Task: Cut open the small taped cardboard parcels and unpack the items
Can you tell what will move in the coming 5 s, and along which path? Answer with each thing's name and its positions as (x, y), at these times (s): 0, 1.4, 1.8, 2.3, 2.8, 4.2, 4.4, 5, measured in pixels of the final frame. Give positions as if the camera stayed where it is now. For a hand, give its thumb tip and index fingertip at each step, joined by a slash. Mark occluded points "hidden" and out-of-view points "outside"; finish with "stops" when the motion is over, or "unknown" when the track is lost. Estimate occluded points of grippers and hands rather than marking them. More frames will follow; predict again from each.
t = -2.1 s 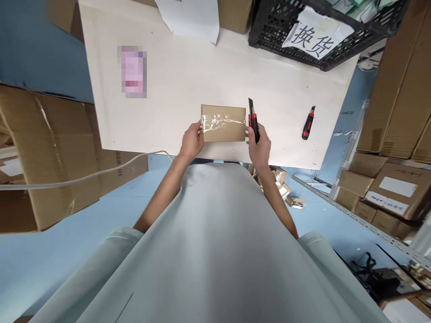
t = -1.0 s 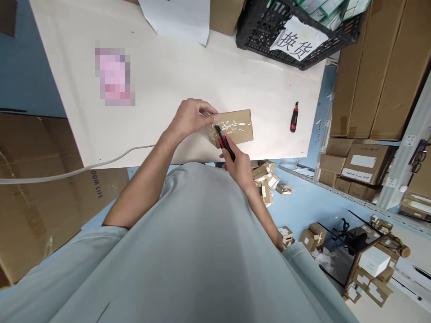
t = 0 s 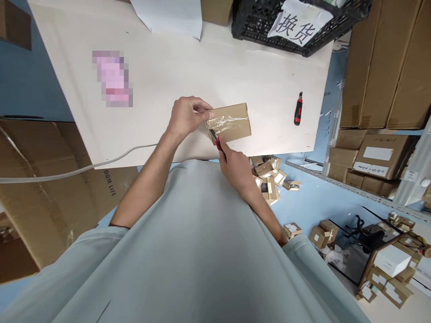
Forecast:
red and black utility knife: (218, 144) (252, 127) (248, 128) (249, 131) hidden (263, 126) (255, 121) (228, 129)
left hand: (216, 113)/(213, 111) (249, 123)/(249, 120) (249, 123)/(248, 122) (246, 126)/(247, 122) (244, 125)/(248, 121) (214, 129)/(208, 120) stops
right hand: (223, 153)/(219, 137) (249, 136)/(253, 116) (245, 141)/(243, 119) (246, 147)/(245, 120) (251, 158)/(255, 136) (260, 126)/(258, 128) (254, 126)/(251, 122) (234, 133)/(229, 125)

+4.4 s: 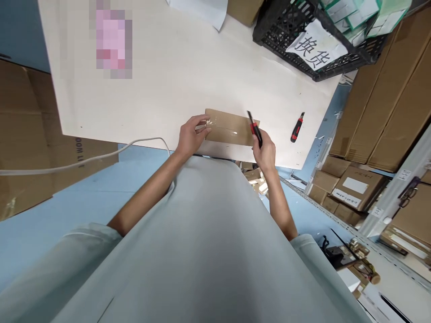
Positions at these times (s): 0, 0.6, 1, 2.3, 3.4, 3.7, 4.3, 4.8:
small taped cardboard box: (231, 127) (230, 126) (229, 126) (232, 127) (223, 124) (217, 123) (227, 124) (229, 123)
red and black utility knife: (255, 130) (226, 131) (225, 131) (261, 137) (259, 134) (252, 130) (250, 128) (221, 141)
left hand: (212, 128)/(210, 118) (213, 127)/(211, 118) (213, 127)/(211, 118) (211, 128)/(208, 116) (203, 123)/(195, 114) (189, 121)/(183, 113) (206, 122)/(203, 117) (214, 111)/(211, 107)
right hand: (253, 135)/(251, 130) (232, 136)/(228, 126) (230, 135)/(227, 126) (272, 144)/(262, 135) (259, 136)/(252, 132) (252, 132)/(244, 131) (245, 132)/(245, 119) (220, 147)/(222, 132)

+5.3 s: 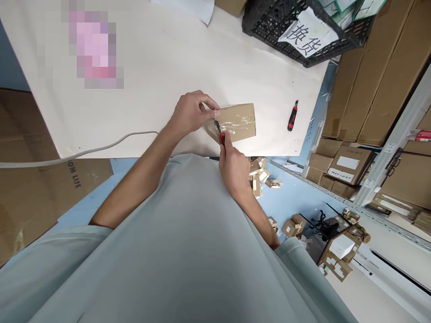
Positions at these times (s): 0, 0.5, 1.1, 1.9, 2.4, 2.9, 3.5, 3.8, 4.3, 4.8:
red and black utility knife: (222, 137) (221, 139) (223, 148) (229, 144) (229, 144) (226, 141) (233, 149) (229, 142) (227, 143) (231, 144)
right hand: (221, 148)/(226, 129) (225, 157)/(227, 135) (229, 160)/(226, 144) (232, 150)/(228, 135) (233, 150)/(227, 134) (232, 148)/(226, 134) (236, 153)/(229, 139) (231, 148)/(225, 135) (232, 147)/(222, 135) (233, 149)/(227, 135)

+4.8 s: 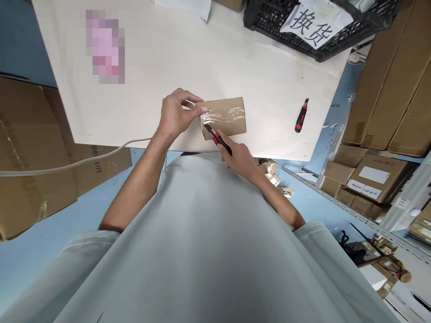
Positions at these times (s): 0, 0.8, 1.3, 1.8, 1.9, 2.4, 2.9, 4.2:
red and black utility knife: (218, 139) (218, 140) (255, 138) (249, 129) (249, 129) (246, 132) hidden (246, 139)
left hand: (209, 105)/(200, 104) (210, 107)/(202, 104) (232, 120)/(237, 114) (239, 122)/(244, 118) (239, 123)/(244, 119) (238, 128)/(243, 119) (238, 123)/(243, 117) (236, 125)/(241, 117)
right hand: (219, 144)/(216, 130) (225, 144)/(214, 131) (250, 145)/(258, 125) (247, 137)/(253, 120) (247, 137)/(253, 119) (245, 141)/(250, 125) (240, 136)/(247, 109) (243, 152)/(244, 127)

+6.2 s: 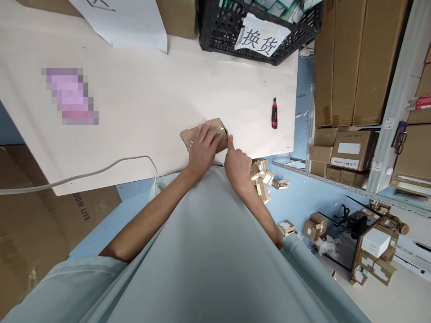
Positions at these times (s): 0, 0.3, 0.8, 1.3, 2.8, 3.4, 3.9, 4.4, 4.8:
small taped cardboard box: (205, 137) (206, 138) (207, 139) (206, 139) (206, 140) (199, 132) (183, 132) (197, 126) (199, 131)
red and black utility knife: (228, 137) (231, 144) (202, 159) (195, 163) (246, 139) (246, 136) stops
left hand: (218, 140)/(224, 134) (219, 141)/(226, 134) (193, 133)/(191, 130) (196, 136)/(192, 132) (195, 148)/(178, 138) (191, 135)/(173, 126) (153, 136)/(143, 133) (165, 129)/(166, 131) (171, 133)/(169, 136)
right hand: (233, 157)/(230, 132) (236, 157)/(234, 137) (212, 166)/(208, 149) (206, 168)/(203, 151) (243, 145)/(248, 133) (230, 136)/(231, 129) (212, 133)/(210, 130) (226, 129)/(224, 126) (225, 132)/(222, 134)

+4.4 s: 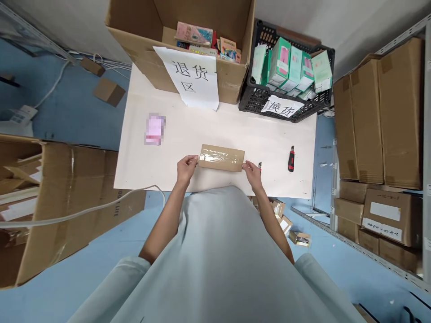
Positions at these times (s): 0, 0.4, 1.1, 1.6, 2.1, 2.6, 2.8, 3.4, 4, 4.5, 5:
red and black utility knife: (260, 168) (260, 168) (260, 168) (259, 172) (254, 161) (209, 165) (209, 164) (205, 165) (256, 167) (261, 174) (263, 177)
left hand: (199, 156)/(199, 158) (202, 160)/(200, 161) (206, 160)/(198, 163) (201, 163)/(199, 164) (202, 164)/(201, 164) (203, 164)/(202, 165) (203, 165)/(202, 165) (202, 165)/(202, 166) (203, 164)/(203, 164) (204, 163)/(201, 165) (206, 161)/(202, 160)
right hand: (244, 163)/(243, 161) (242, 166)/(240, 167) (239, 165)/(240, 171) (254, 174)/(260, 171) (251, 163)/(251, 157) (214, 167)/(214, 161) (218, 167)/(213, 161) (215, 167)/(213, 162) (261, 171)/(257, 166) (262, 178)/(264, 172) (240, 163)/(242, 155)

